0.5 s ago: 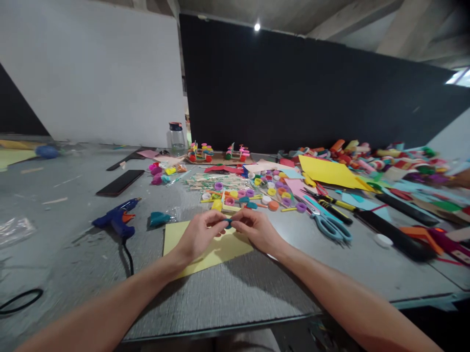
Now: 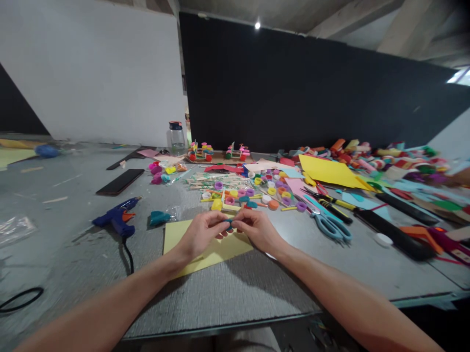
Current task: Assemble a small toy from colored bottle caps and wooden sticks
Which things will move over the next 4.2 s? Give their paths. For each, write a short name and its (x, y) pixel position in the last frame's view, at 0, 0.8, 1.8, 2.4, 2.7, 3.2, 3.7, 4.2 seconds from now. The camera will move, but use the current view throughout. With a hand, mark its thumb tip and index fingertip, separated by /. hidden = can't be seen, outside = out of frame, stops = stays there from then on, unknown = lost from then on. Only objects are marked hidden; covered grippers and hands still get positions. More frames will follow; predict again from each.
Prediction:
right hand: (232, 223)/(234, 229) (234, 219)/(225, 219) (233, 220)/(235, 226) stops

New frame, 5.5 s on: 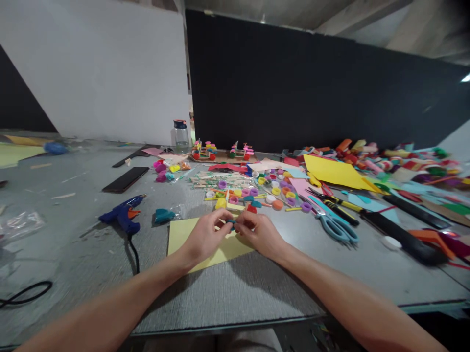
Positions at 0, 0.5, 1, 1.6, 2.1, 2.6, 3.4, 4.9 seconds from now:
left hand: (233, 223)/(235, 223) (233, 226)/(238, 226) (233, 226)/(236, 226) (234, 225)/(236, 230) (227, 206)/(241, 210) (225, 212)/(240, 214) (223, 208)/(240, 214) (229, 212)/(245, 221)
right hand: (236, 226)/(240, 233) (235, 227)/(241, 232) (236, 226)/(242, 233) (235, 225)/(239, 234) (235, 218)/(239, 230) (234, 224)/(235, 222) (232, 238)/(226, 233) (234, 230)/(233, 227)

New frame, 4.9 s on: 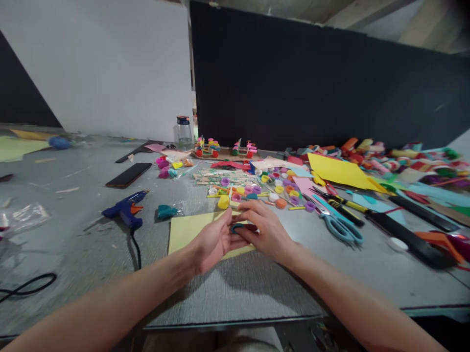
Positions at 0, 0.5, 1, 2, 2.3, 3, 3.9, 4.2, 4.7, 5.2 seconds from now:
teal clay piece: (235, 228) (233, 229) (233, 228) (230, 227) (233, 228) (236, 215) (235, 217) stops
left hand: (232, 209)/(248, 218) (231, 209)/(248, 214) (230, 208)/(249, 214) (231, 208)/(246, 214) (239, 211)/(249, 215) (240, 214)/(239, 214) (241, 215)/(239, 216) (240, 215)/(239, 217) (239, 214)/(238, 216) (241, 218)/(243, 219)
right hand: (237, 227)/(236, 225) (238, 224)/(234, 227) (237, 225)/(238, 229) (237, 224)/(239, 227) (238, 223)/(241, 226) (243, 218)/(233, 210) (243, 221)/(232, 210) (242, 223)/(231, 211) (242, 222)/(230, 208) (241, 225)/(232, 212)

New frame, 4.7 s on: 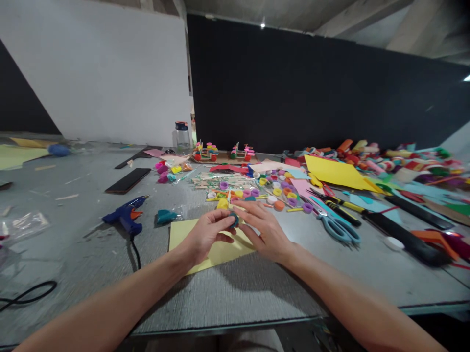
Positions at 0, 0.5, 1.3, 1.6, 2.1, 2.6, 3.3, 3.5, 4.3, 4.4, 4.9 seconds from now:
right hand: (241, 225)/(229, 211) (239, 228)/(231, 216) (244, 224)/(233, 217) (242, 221)/(242, 224) (240, 222)/(242, 228) stops

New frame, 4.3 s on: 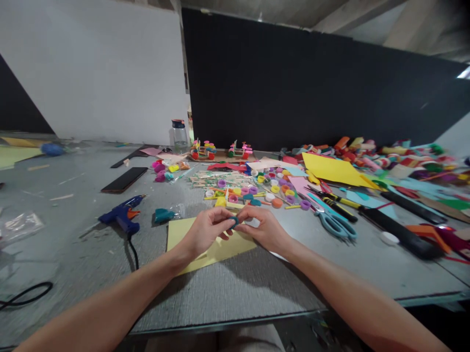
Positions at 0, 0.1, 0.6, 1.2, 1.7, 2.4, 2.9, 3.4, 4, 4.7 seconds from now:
teal clay piece: (234, 222) (235, 222) (235, 224) (235, 223) (235, 222) (234, 221) (233, 219) (230, 214) (227, 215) (208, 199)
left hand: (237, 222)/(236, 223) (237, 222)/(236, 223) (237, 223)/(241, 223) (237, 222)/(238, 223) (236, 222)/(236, 223) (236, 220)/(235, 223) (236, 218)/(232, 221) (232, 213)/(231, 216) (231, 212)/(230, 213) (213, 195)/(211, 196)
right hand: (235, 226)/(238, 226) (235, 226)/(237, 226) (238, 221)/(237, 227) (238, 220)/(237, 225) (237, 221)/(238, 227) (238, 219)/(238, 226) (238, 221)/(235, 224) (239, 224)/(228, 210) (245, 211)/(238, 199) (227, 204)/(230, 201)

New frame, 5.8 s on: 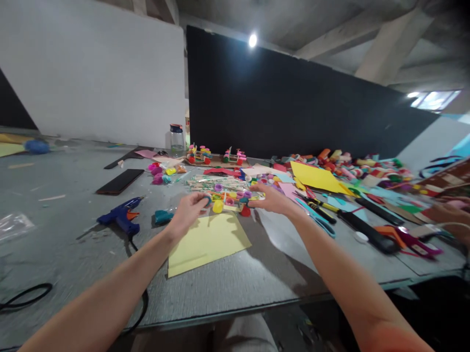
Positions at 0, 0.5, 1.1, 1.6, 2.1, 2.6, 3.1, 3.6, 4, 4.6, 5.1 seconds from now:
teal clay piece: (208, 199) (213, 200) (216, 216) (220, 232) (225, 234) (225, 233) (224, 231) (225, 232) (224, 233) stops
toy of wooden sticks and bottle caps: (231, 206) (234, 208) (239, 214) (236, 229) stops
pale yellow paper sheet: (208, 242) (208, 242) (206, 253) stops
left hand: (214, 199)/(211, 199) (220, 197)/(216, 198) (220, 216)/(220, 215) (223, 228)/(223, 231) (226, 229)/(227, 230) (227, 228)/(228, 230) (228, 227)/(226, 229) (228, 226)/(229, 227) (229, 227)/(229, 229) (229, 227)/(229, 228) (225, 227)/(228, 229)
right hand: (247, 204)/(247, 190) (247, 216)/(247, 194) (254, 216)/(250, 197) (250, 230)/(242, 210) (236, 231)/(233, 227) (234, 228)/(231, 233) (235, 227)/(232, 233) (234, 228)/(233, 233) stops

